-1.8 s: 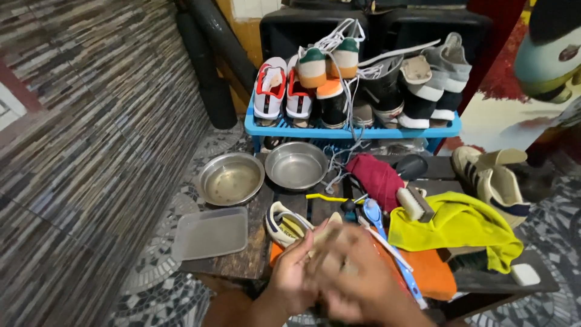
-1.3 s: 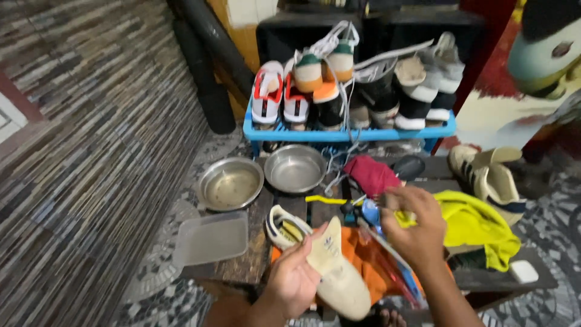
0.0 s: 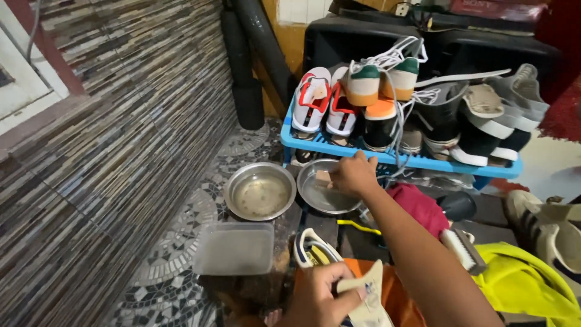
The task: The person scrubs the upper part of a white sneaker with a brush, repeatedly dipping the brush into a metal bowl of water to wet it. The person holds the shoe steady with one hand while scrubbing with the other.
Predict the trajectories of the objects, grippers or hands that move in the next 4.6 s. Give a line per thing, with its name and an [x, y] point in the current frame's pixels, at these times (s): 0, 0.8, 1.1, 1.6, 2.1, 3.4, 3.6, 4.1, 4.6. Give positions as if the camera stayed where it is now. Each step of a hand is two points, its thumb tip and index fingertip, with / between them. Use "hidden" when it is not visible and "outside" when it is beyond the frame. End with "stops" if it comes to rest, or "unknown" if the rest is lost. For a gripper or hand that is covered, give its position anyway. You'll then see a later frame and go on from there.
white sneaker with navy trim: [356, 295] [354, 293] [356, 298] [357, 299] [355, 300] [361, 317] [361, 316] [359, 308] [357, 303]
small wooden scrub brush: [327, 178] [324, 178] [332, 161] [334, 171] [355, 172] [374, 254] [400, 238] [463, 288] [427, 287]
left hand: [367, 288]/[352, 299] [363, 290]/[353, 294] [362, 289]/[353, 292] [361, 289]/[346, 299] [355, 292]/[341, 298] [350, 306]/[330, 305] [355, 297]/[340, 302] [370, 278]/[362, 261] [352, 276]/[362, 267]
right hand: [335, 180]/[339, 187] [329, 180]/[336, 181] [338, 160]/[338, 161] [331, 180]/[342, 178] [352, 181]/[362, 179] [374, 262]/[384, 265] [394, 251]/[402, 238] [519, 284]/[471, 256] [437, 293]/[422, 276]

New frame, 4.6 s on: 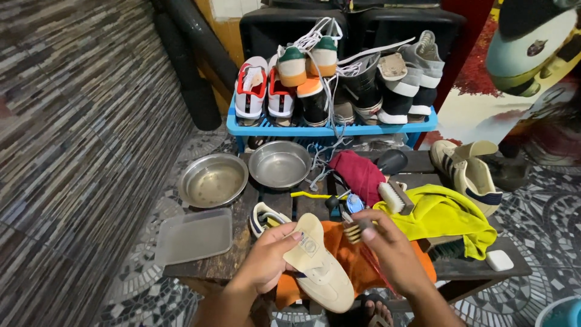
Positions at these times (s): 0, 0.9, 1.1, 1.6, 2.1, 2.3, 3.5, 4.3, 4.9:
white sneaker with navy trim: [309, 258] [308, 259] [307, 259] [306, 258] [302, 259] [307, 259] [308, 258] [302, 257] [295, 253]
small wooden scrub brush: [357, 228] [335, 238] [331, 239] [335, 228] [317, 244] [330, 228] [330, 227] [318, 242] [312, 245]
right hand: [364, 231]/[353, 221] [328, 254]/[323, 234] [329, 257]/[320, 240] [327, 240]/[328, 222] [312, 261]/[305, 246] [323, 236]/[320, 222] [324, 232]/[322, 215] [318, 246]/[312, 241] [303, 264]/[300, 246]

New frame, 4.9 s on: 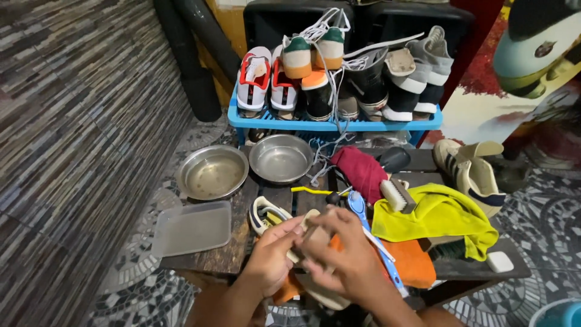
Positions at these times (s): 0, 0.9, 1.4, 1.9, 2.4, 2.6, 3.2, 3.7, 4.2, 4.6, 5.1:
white sneaker with navy trim: [296, 249] [297, 246] [310, 254] [301, 245] [304, 253] [301, 245] [302, 247] [300, 247] [303, 243] [303, 248] [311, 254]
small wooden scrub brush: [314, 242] [310, 251] [358, 230] [317, 255] [329, 241] [309, 259] [319, 256] [317, 254] [313, 260] [314, 271] [376, 224]
left hand: [300, 228]/[309, 216] [300, 228]/[308, 215] [302, 229]/[310, 218] [301, 225]/[321, 228] [300, 228]/[314, 234] [301, 223]/[315, 235] [301, 226]/[316, 233] [300, 226]/[311, 228] stops
right hand: [305, 261]/[302, 243] [301, 274]/[299, 251] [361, 240]/[361, 218] [310, 256]/[306, 255] [329, 242]/[332, 242] [300, 316]/[285, 288] [313, 268]/[325, 256] [308, 266]/[317, 268] [299, 281]/[302, 273] [303, 284]/[317, 280] [364, 232]/[364, 223]

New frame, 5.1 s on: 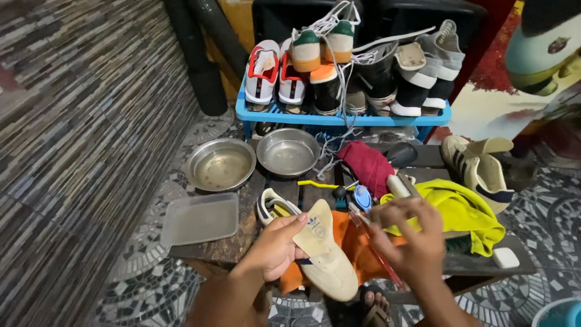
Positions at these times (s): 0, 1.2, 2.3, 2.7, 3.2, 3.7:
small wooden scrub brush: [381, 216] [328, 248] [330, 246] [354, 220] [339, 228] [359, 210]
right hand: [369, 224]/[370, 215] [328, 247]/[328, 252] [327, 261]/[325, 255] [348, 231]/[351, 219] [336, 239]/[335, 231] [354, 219]/[357, 205]

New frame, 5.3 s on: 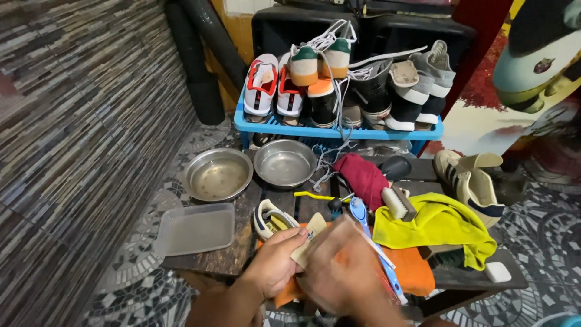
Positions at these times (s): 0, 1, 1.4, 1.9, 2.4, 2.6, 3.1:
white sneaker with navy trim: [304, 252] [307, 251] [307, 251] [316, 255] stops
small wooden scrub brush: [320, 250] hidden hidden [349, 247] [353, 246] [355, 246] [342, 244]
right hand: [311, 264]/[318, 253] [324, 268]/[331, 244] [333, 264]/[333, 255] [344, 246]/[350, 246] [344, 240]/[347, 258] [341, 262]/[342, 266] [338, 252]/[341, 236]

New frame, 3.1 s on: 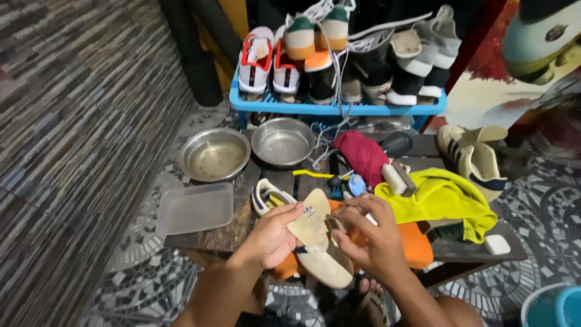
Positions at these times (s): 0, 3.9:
left hand: [303, 206]/[318, 207] [305, 212]/[327, 215]
right hand: [335, 229]/[338, 213] [345, 218]/[345, 215]

